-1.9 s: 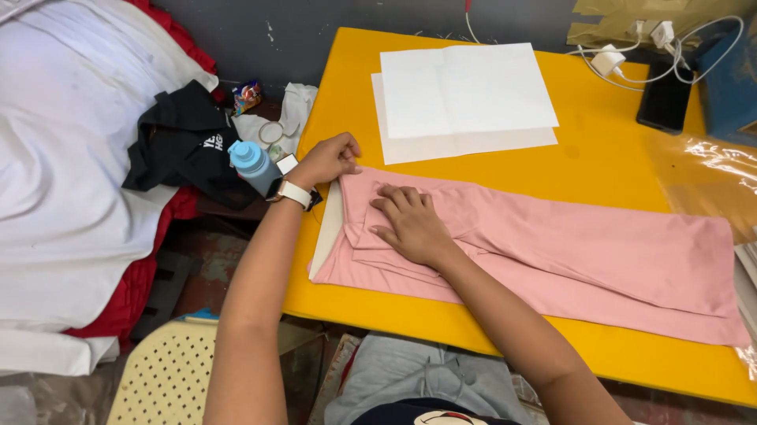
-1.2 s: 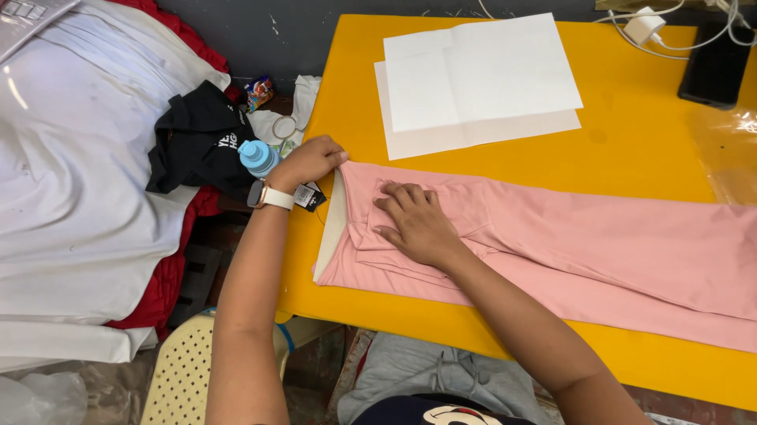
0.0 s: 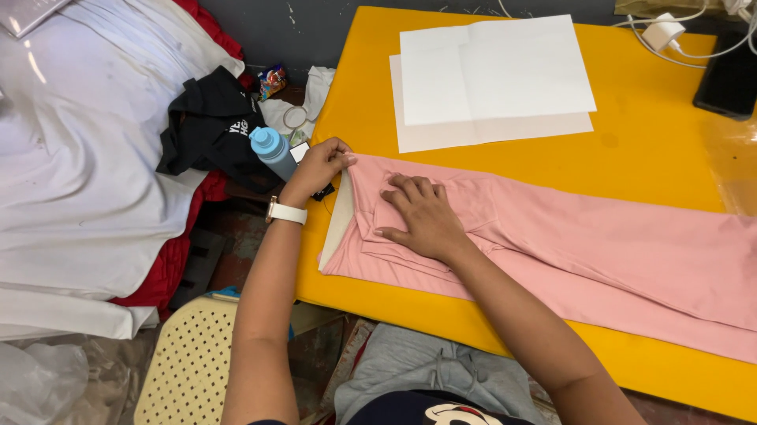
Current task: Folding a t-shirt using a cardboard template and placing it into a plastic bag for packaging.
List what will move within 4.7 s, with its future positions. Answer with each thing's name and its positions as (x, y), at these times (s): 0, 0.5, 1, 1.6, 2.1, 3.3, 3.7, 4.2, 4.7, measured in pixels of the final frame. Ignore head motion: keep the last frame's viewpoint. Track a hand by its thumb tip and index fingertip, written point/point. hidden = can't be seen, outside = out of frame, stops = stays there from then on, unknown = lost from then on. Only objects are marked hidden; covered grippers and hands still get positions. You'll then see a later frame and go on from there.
left hand: (352, 156)/(352, 153) (352, 170)/(346, 160) (347, 171)/(350, 156) (349, 172)/(349, 155) (367, 163)/(369, 152) (355, 161)/(356, 159) (375, 164)/(374, 167) (351, 163)/(341, 173) (314, 283)/(293, 265)
right hand: (379, 234)/(384, 200) (376, 238)/(383, 202) (370, 228)/(367, 199) (370, 231)/(364, 200) (368, 233)/(360, 204) (366, 236)/(351, 207) stops

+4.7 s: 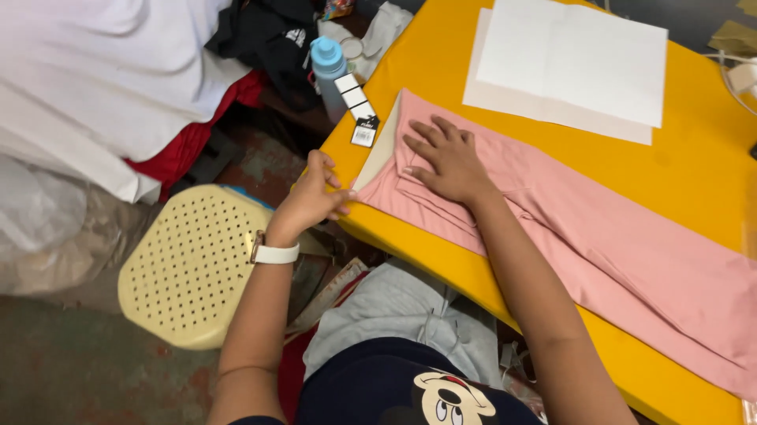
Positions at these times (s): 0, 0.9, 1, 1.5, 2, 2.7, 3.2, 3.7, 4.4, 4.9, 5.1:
pink t-shirt: (568, 230) (563, 231) (568, 236) (525, 218) (542, 219) (405, 153) (490, 198) (540, 234) (535, 229) (532, 229) (570, 215)
left hand: (349, 190)/(333, 167) (446, 150)/(436, 123) (444, 148)/(432, 126) (428, 153)/(417, 114) (477, 186)/(476, 151) (436, 177)/(442, 156) (415, 225)/(432, 213) (508, 171)/(482, 175) (506, 150)/(499, 149) (506, 142)/(498, 139) (553, 92)/(526, 78)
right hand: (409, 172)/(403, 138) (417, 167)/(411, 148) (432, 159)/(419, 134) (693, 282)/(722, 260) (735, 287)/(736, 285) (526, 116)/(523, 118) (598, 261)/(603, 265) (619, 206)/(624, 201) (619, 207)/(622, 204) (629, 197)/(640, 193) (719, 159)/(749, 150)

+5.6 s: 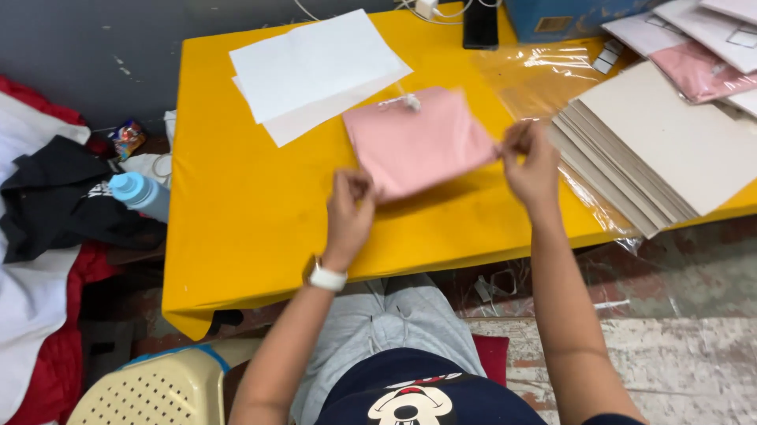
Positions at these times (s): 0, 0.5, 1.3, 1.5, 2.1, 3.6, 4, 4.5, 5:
pink t-shirt: (420, 142) (419, 173) (413, 154) (415, 154) (402, 152) (414, 150) stops
left hand: (370, 183)/(358, 176) (388, 218)/(404, 214) (399, 195)/(397, 194) (396, 200)/(396, 197) (394, 212)/(396, 206) (454, 184)/(453, 187) (475, 182)/(469, 175) (398, 222)/(383, 202) (381, 222)/(383, 223)
right hand: (502, 145)/(510, 128) (438, 246)/(440, 238) (413, 216)/(413, 212) (412, 218)/(404, 208) (378, 208)/(374, 204) (486, 182)/(488, 173) (487, 190)/(487, 188) (470, 214)/(455, 209) (368, 205)/(365, 201)

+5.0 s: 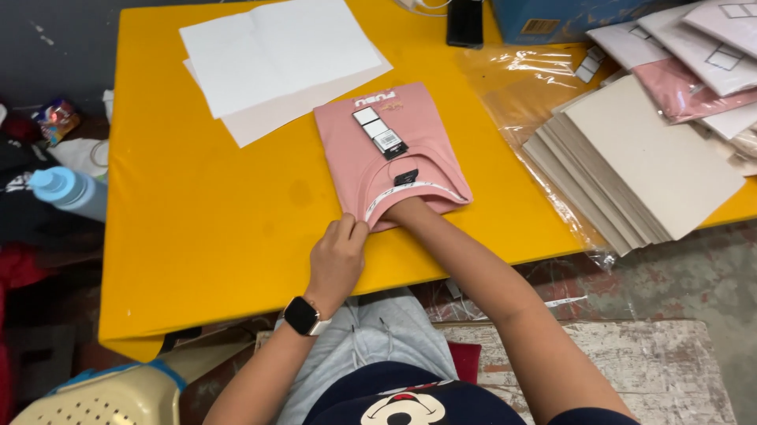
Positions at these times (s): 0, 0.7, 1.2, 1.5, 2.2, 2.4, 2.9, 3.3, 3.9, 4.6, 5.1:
pink t-shirt: (390, 153) (392, 154) (407, 167) (416, 176) (453, 197) (420, 195) (419, 195) (408, 192) (397, 193) (425, 196) (396, 231)
off-white paper sheet: (298, 102) (298, 102) (298, 102) (298, 102) (310, 183) (295, 180) (291, 184) (287, 182) (296, 174) (360, 185) (369, 175)
left hand: (358, 235)/(361, 236) (382, 232)/(391, 200) (417, 215)/(419, 195) (385, 127)/(380, 105) (289, 205)/(287, 173) (284, 204)/(284, 177) (282, 204)/(285, 177) (255, 192)/(244, 169) (277, 187)/(267, 177) (411, 241)/(414, 220) (364, 242)/(375, 216)
right hand: (344, 216)/(341, 209) (438, 248)/(421, 245) (442, 198)/(453, 173) (446, 199)/(458, 168) (497, 197)/(487, 171) (456, 185)/(444, 161) (458, 184)/(454, 164) (447, 183)/(465, 152) (418, 192)/(417, 180) (434, 138)/(431, 129) (412, 220)/(412, 173)

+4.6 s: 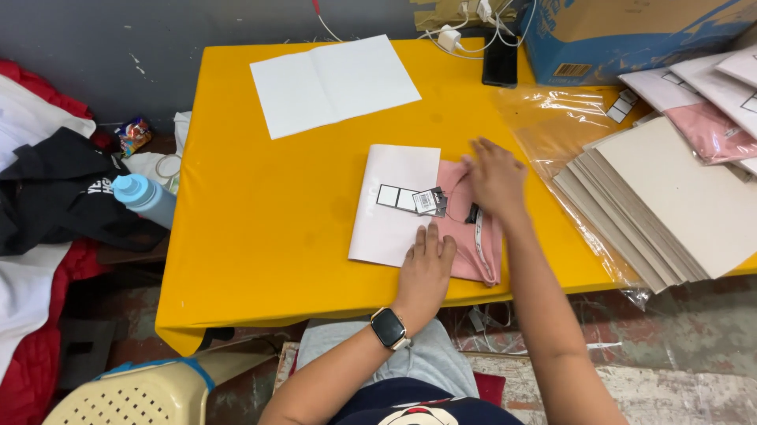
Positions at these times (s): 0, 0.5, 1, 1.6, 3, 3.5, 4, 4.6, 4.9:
pink t-shirt: (455, 218) (426, 249) (430, 249) (431, 278) stops
off-white paper sheet: (396, 203) (406, 194) (412, 192) (428, 215) (421, 213) stops
clear plastic bag: (562, 136) (562, 136) (562, 136) (562, 124) (346, 94) (355, 99) (362, 107) (386, 104) (409, 111)
left hand: (442, 257)/(446, 238) (397, 256)/(409, 232) (433, 203)/(417, 174) (433, 231)/(425, 193) (343, 179)/(344, 158) (348, 151)/(358, 131) (380, 159)/(367, 140) (370, 158)/(368, 155) (385, 167)/(390, 164)
right hand: (468, 164)/(465, 156) (444, 238)/(447, 194) (462, 199)/(459, 189) (496, 106)/(501, 108) (397, 140)/(400, 133) (408, 137)/(399, 127) (407, 143)/(412, 119) (433, 149)/(448, 124) (465, 166)/(469, 161)

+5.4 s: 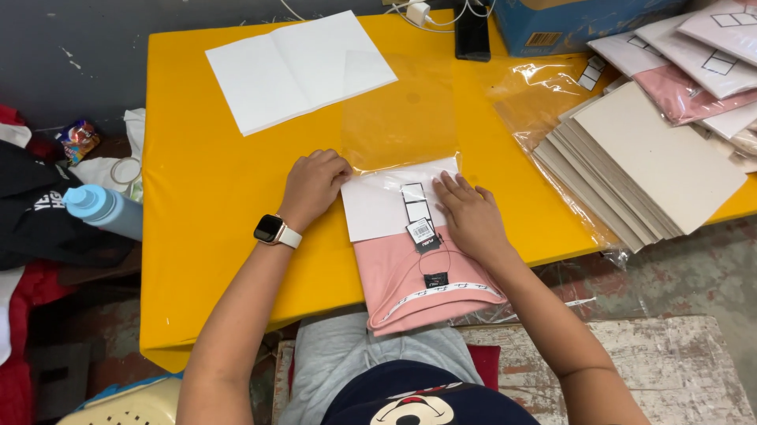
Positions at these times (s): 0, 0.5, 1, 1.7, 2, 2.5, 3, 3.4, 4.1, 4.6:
pink t-shirt: (421, 257) (418, 258) (422, 261) (396, 225) (395, 220) (398, 234) (396, 233) (403, 239) stops
off-white paper sheet: (400, 201) (392, 205) (392, 205) (367, 175) (363, 171) (376, 183) (376, 179) (384, 185) stops
clear plastic bag: (400, 118) (393, 119) (377, 162) (374, 182) (373, 190) (386, 206) (388, 208) (393, 210) (400, 211) (401, 214)
left hand: (344, 176)/(347, 175) (326, 194)/(329, 197) (351, 254)/(356, 251) (354, 270)/(356, 270) (370, 302)/(374, 299) (447, 279)/(455, 259) (457, 283)/(465, 256) (461, 304)/(473, 270) (463, 302)/(485, 271) (446, 325)/(468, 290)
right hand: (440, 205)/(432, 183) (433, 209)/(420, 188) (460, 222)/(444, 201) (458, 251)/(457, 228) (454, 237)/(476, 242) (456, 296)/(483, 292) (423, 290)/(422, 260) (454, 316)/(451, 289) (453, 283)/(440, 264) (467, 289)/(449, 274)

